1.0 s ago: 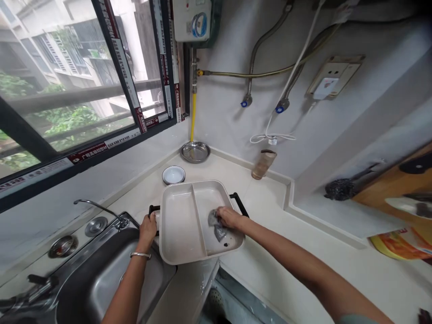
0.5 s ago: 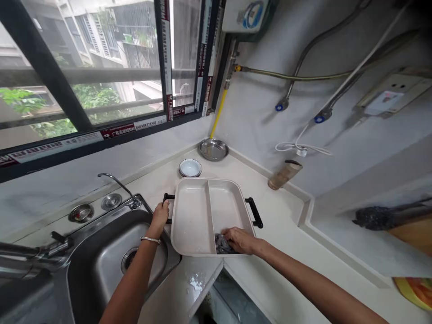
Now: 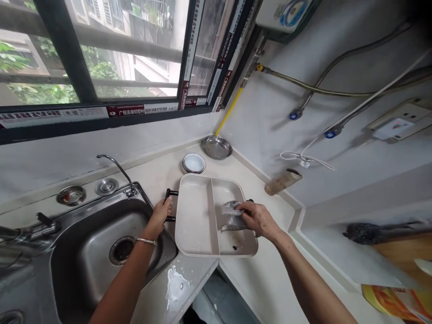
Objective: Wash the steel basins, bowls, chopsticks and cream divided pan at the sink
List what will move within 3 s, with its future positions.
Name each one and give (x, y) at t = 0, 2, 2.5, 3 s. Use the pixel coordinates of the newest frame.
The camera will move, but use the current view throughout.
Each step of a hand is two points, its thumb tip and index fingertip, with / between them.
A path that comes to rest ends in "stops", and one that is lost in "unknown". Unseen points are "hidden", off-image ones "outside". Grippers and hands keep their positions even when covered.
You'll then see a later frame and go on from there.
cream divided pan with black handles: (215, 216) (107, 268) (105, 273) (115, 264)
grey dishcloth: (233, 216) (134, 269) (134, 272) (142, 265)
left hand: (175, 195)/(174, 202) (13, 283)/(23, 289) (30, 270)/(33, 279) (27, 269)/(34, 262)
right hand: (243, 214)/(234, 211) (161, 228)/(170, 232) unknown

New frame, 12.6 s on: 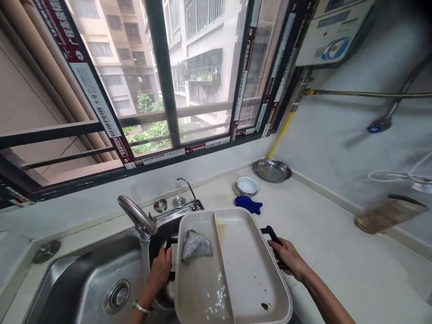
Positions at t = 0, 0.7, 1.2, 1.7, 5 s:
cream divided pan with black handles: (226, 270) (245, 264) (248, 266) (241, 269) (238, 270)
grey dishcloth: (196, 246) (214, 246) (213, 248) (212, 234) (239, 253)
left hand: (167, 259)/(173, 252) (189, 251)/(192, 256) (193, 257)/(198, 263) (194, 255)/(197, 262) (195, 260)/(200, 265)
right hand: (266, 241)/(273, 248) (282, 233)/(284, 239) (215, 258)/(207, 254) (210, 231)/(211, 232) (252, 256)/(245, 246)

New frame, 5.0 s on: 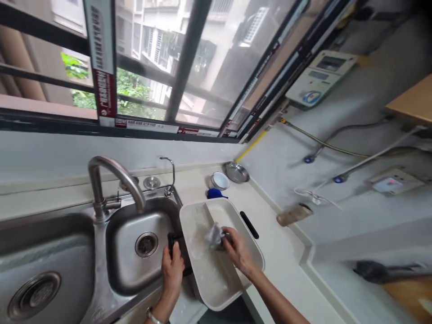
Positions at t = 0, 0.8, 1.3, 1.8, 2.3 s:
cream divided pan with black handles: (219, 250) (225, 249) (227, 247) (227, 245) (226, 243)
grey dishcloth: (215, 237) (209, 209) (226, 243) (226, 211) (256, 261)
left hand: (179, 242)/(177, 248) (189, 237)/(177, 248) stops
right hand: (226, 239)/(221, 231) (212, 212)/(206, 210) (231, 248)/(225, 250) (230, 215)/(224, 219) (267, 271)/(257, 271)

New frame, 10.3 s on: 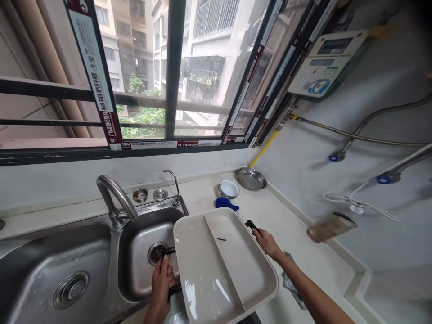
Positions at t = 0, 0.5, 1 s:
cream divided pan with black handles: (225, 265) (202, 276) (178, 304)
left hand: (171, 251)/(170, 259) (138, 275)/(133, 292) outside/(69, 321)
right hand: (253, 227)/(254, 237) (231, 229)/(234, 240) (211, 246)/(215, 257)

